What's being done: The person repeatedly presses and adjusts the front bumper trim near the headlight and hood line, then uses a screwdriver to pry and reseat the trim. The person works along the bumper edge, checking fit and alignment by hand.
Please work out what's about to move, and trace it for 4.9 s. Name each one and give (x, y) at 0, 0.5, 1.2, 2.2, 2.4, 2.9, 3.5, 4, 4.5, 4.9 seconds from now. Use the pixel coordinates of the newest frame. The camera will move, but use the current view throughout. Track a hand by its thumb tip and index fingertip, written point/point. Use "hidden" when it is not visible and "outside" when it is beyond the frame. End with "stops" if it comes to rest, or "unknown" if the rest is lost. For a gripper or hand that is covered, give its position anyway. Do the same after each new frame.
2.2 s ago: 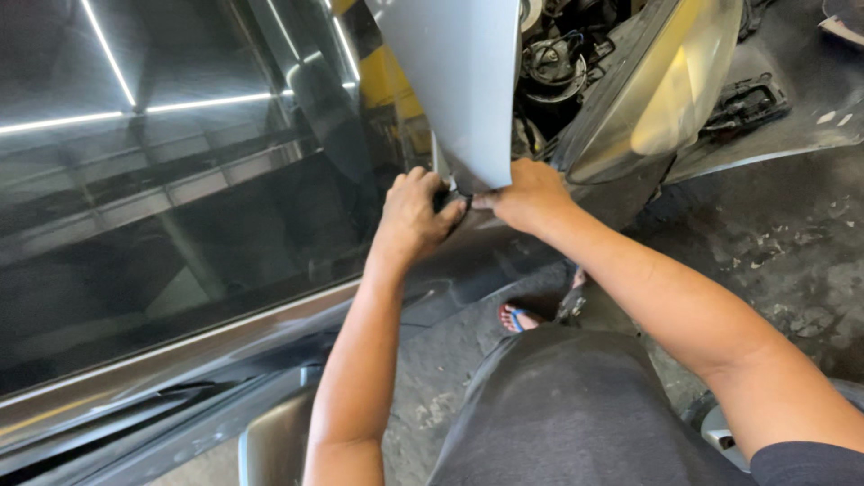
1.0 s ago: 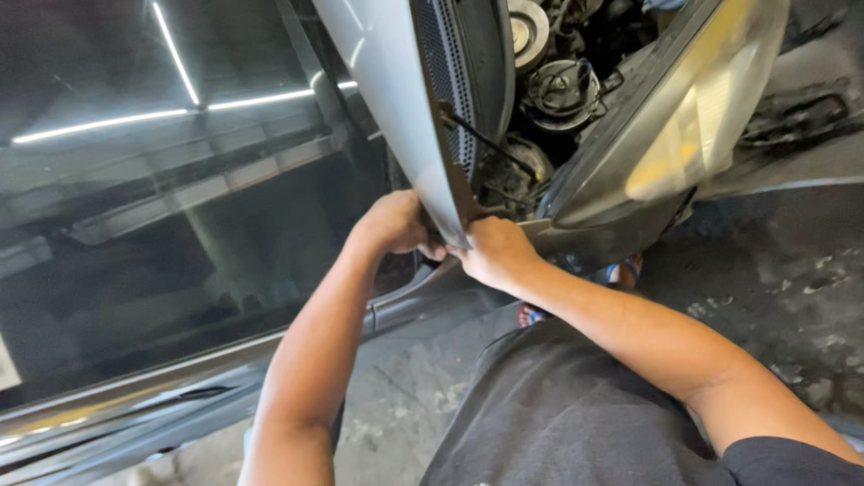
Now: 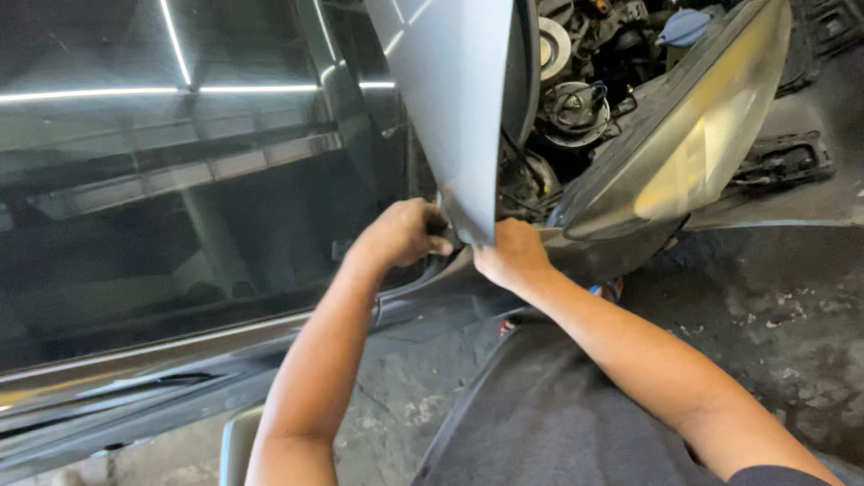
left hand: (450, 251)/(445, 227) (454, 251)/(448, 228) (455, 250)/(440, 230) (464, 254)/(457, 204) (464, 249)/(438, 219) (463, 246)/(448, 233) (464, 244)/(452, 226) stops
right hand: (478, 239)/(480, 241) (468, 235)/(463, 224) (483, 243)/(484, 232) (479, 253)/(479, 249) (507, 253)/(505, 235) (505, 196)/(504, 198) (505, 212)/(485, 208) (491, 204)/(461, 210) (501, 208)/(471, 205) (518, 206)/(503, 206)

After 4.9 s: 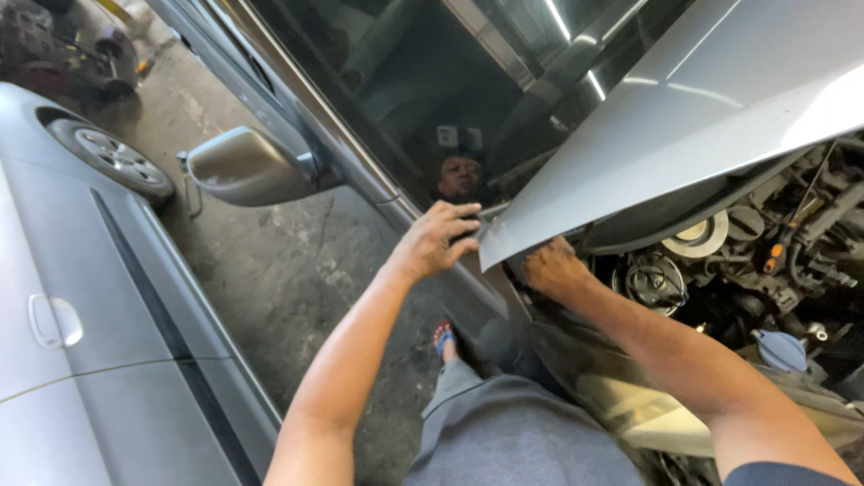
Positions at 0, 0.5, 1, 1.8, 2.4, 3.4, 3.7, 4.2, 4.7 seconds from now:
left hand: (474, 248)/(474, 225) (473, 246)/(475, 224) (472, 246)/(479, 223) (475, 244)/(483, 212) (476, 247)/(475, 219) (463, 251)/(464, 227) (464, 261)/(465, 227) (475, 266)/(472, 227) (479, 247)/(480, 231)
right hand: (532, 273)/(526, 260) (520, 263)/(508, 241) (522, 263)/(508, 241) (517, 261)/(504, 236) (527, 259)/(525, 241) (525, 249)/(516, 230) (530, 254)/(521, 239) (525, 251)/(510, 228) (535, 255)/(528, 238)

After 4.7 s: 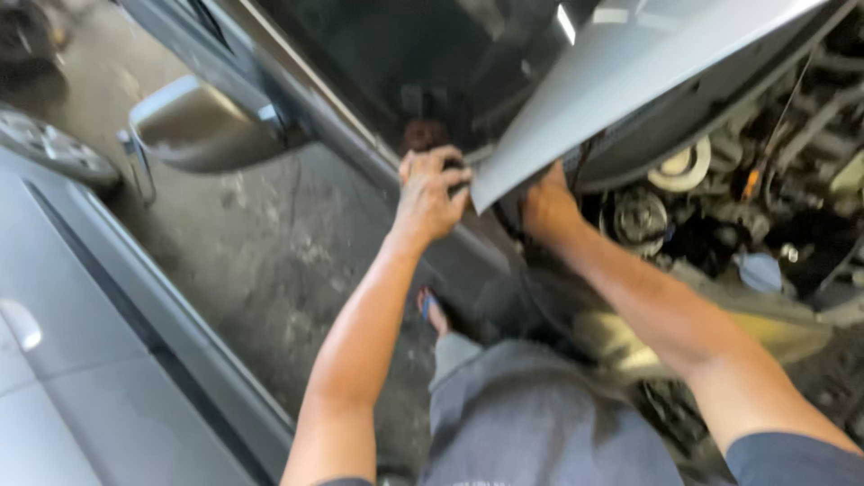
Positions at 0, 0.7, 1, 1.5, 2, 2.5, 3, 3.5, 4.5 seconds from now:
small dark plastic corner trim piece: (460, 178) (465, 176) (460, 170) (462, 162) (453, 180) (451, 193) (445, 190) (448, 197) (466, 181)
left hand: (469, 194)/(469, 177) (454, 173)/(453, 159) (450, 174)/(448, 148) (450, 173)/(452, 154) (429, 187)/(435, 169) (429, 198)/(426, 191) (427, 181)/(426, 173) (430, 184)/(430, 173) (457, 199)/(459, 190)
right hand: (525, 200)/(517, 184) (523, 208)/(516, 184) (527, 213)/(515, 191) (496, 201)/(487, 181) (490, 213)/(474, 197) (471, 214)/(468, 202) (486, 221)/(465, 202) (486, 226)/(467, 210) (492, 190)/(489, 177)

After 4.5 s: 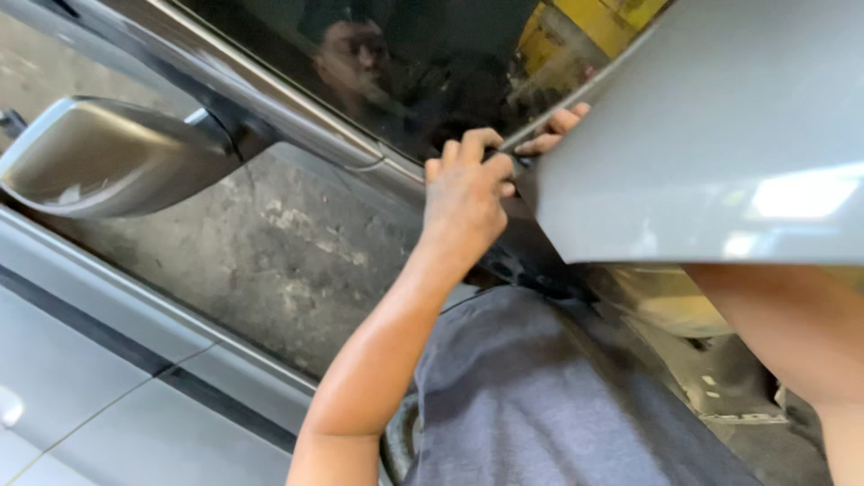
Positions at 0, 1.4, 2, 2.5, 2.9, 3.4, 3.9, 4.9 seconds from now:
small dark plastic corner trim piece: (514, 162) hidden hidden hidden (501, 168) (504, 175) (511, 157) (472, 185)
left hand: (505, 188)/(509, 177) (486, 185)/(502, 153) (492, 172)/(509, 149) (487, 213)/(477, 167) (480, 227)/(487, 164) (481, 225)/(495, 152) (484, 215)/(505, 157) (426, 195)/(429, 189)
right hand: (535, 154)/(528, 134) (554, 141)/(545, 169) (581, 243)/(578, 235) (520, 240)/(546, 210) (497, 221)/(543, 178) (493, 206)/(528, 150) (497, 203)/(519, 164) (469, 240)/(483, 218)

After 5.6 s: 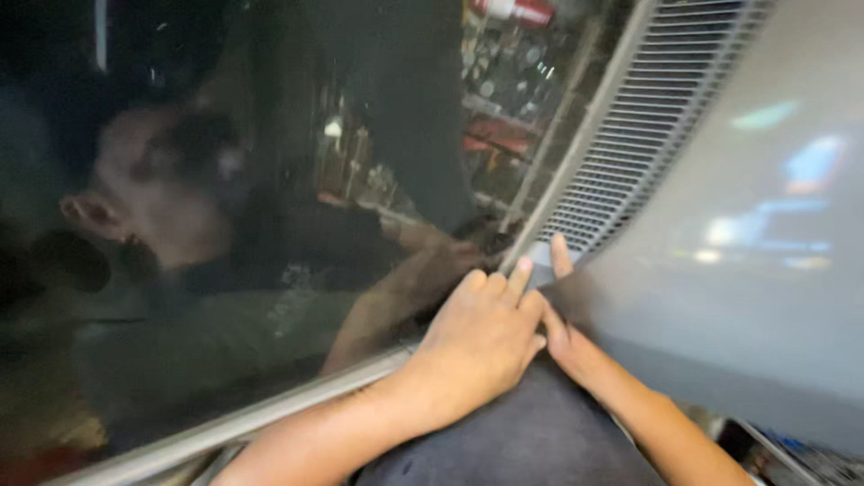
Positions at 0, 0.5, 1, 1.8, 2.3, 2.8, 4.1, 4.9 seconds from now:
small dark plastic corner trim piece: (536, 279) (566, 326) (566, 326) (566, 326) (566, 326) (566, 326) (566, 326) hidden
left hand: (536, 350)/(529, 312) (569, 366)/(564, 320) (592, 334)/(585, 281) (541, 340)/(543, 330) (554, 360)/(578, 328) (540, 375)/(544, 349) (656, 451)/(673, 410) (777, 262)/(786, 212)
right hand: (542, 303)/(566, 248) (589, 333)/(589, 312) (638, 375)/(645, 345) (646, 333)/(658, 303) (573, 365)/(562, 339) (588, 394)/(599, 345) (644, 433)/(649, 402) (804, 444)/(802, 417)

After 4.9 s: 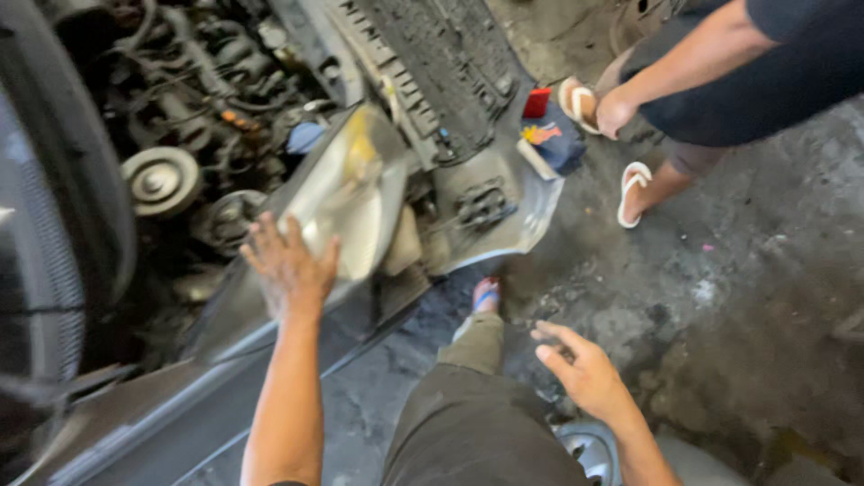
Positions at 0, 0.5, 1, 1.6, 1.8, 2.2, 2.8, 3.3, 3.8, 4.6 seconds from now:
left hand: (336, 240)/(287, 215) (395, 160)/(358, 161) (541, 136)/(515, 140) (608, 23)/(586, 25) outside outside outside outside outside outside
right hand: (542, 352)/(541, 325) (648, 209)/(636, 191) (716, 102)/(690, 97) outside outside outside outside outside outside outside

